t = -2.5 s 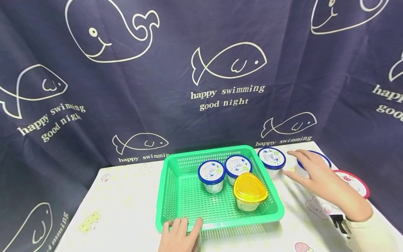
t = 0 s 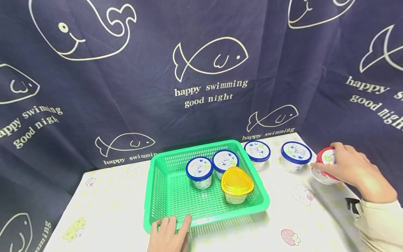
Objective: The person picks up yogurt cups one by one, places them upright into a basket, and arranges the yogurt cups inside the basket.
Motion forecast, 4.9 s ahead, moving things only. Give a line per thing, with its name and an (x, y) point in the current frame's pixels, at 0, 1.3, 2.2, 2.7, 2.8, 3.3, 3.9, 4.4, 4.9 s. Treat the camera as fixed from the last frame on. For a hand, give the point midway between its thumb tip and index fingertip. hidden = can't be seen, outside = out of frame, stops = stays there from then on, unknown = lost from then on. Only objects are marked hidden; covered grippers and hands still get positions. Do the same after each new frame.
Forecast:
red-lidded yogurt cup: (329, 165) (294, 156) (278, 153) (271, 153) (270, 152) (257, 153) (233, 161) (214, 170) (201, 179)
right hand: (328, 155) (291, 148) (275, 149) (269, 149) (268, 149) (253, 150) (227, 159) (207, 169) (196, 182)

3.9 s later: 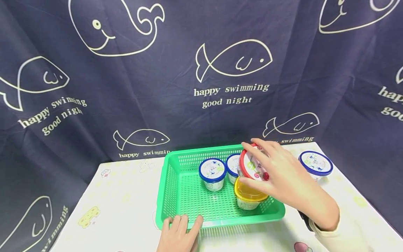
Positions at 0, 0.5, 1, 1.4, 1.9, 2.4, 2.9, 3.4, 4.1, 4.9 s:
red-lidded yogurt cup: (254, 166) (234, 174) (219, 181) (215, 194) (214, 197) (212, 200) (212, 201) (213, 201) (217, 202) (217, 202)
right hand: (246, 163) (224, 172) (211, 184) (206, 197) (208, 200) (206, 204) (206, 207) (207, 208) (218, 200) (254, 182)

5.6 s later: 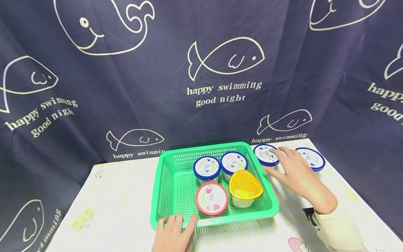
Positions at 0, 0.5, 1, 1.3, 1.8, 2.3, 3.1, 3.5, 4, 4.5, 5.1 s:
blue-lidded yogurt cup: (310, 160) (310, 160) (310, 160) (310, 160) (303, 160) (304, 161) (303, 159) (302, 155) (299, 151) (289, 151) (273, 160)
right hand: (272, 160) (283, 154) (291, 150) (294, 150) (299, 150) (299, 152) (299, 150) (297, 146) (293, 145) (284, 148) (272, 160)

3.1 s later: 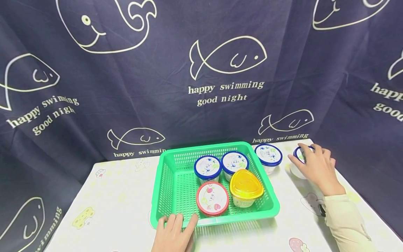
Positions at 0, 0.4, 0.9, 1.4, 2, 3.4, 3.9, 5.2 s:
blue-lidded yogurt cup: (305, 159) (304, 155) (302, 151) (293, 151) (281, 160) (236, 157) (223, 154) (182, 158)
right hand: (300, 150) (299, 146) (295, 145) (286, 148) (274, 160) (229, 160) (217, 158) (177, 163)

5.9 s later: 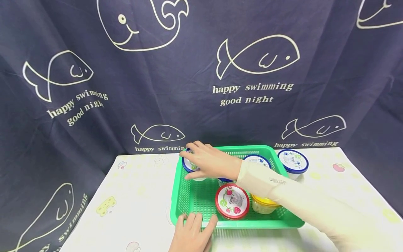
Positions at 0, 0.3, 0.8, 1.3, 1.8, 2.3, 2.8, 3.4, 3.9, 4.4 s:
blue-lidded yogurt cup: (195, 163) (195, 165) (195, 170) (197, 170) (199, 172) (221, 176) stops
right hand: (187, 168) (187, 169) (188, 174) (189, 174) (192, 174) (207, 167) (230, 163) (273, 158) (297, 156) (294, 163)

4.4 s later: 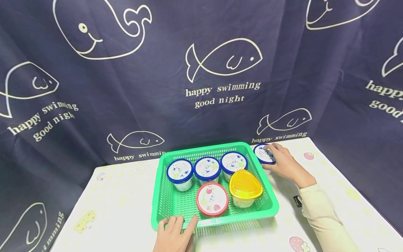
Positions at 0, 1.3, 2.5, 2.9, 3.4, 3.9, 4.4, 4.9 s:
blue-lidded yogurt cup: (265, 156) (289, 153) (278, 148) (268, 149) (245, 160) (222, 167) (193, 188) (182, 199)
green plastic basket: (213, 187) (224, 196) stops
left hand: (197, 227) (210, 238) (211, 237) (212, 240) (214, 244) (207, 234) stops
right hand: (267, 157) (291, 151) (280, 150) (270, 152) (247, 161) (224, 169) (194, 190) (183, 201)

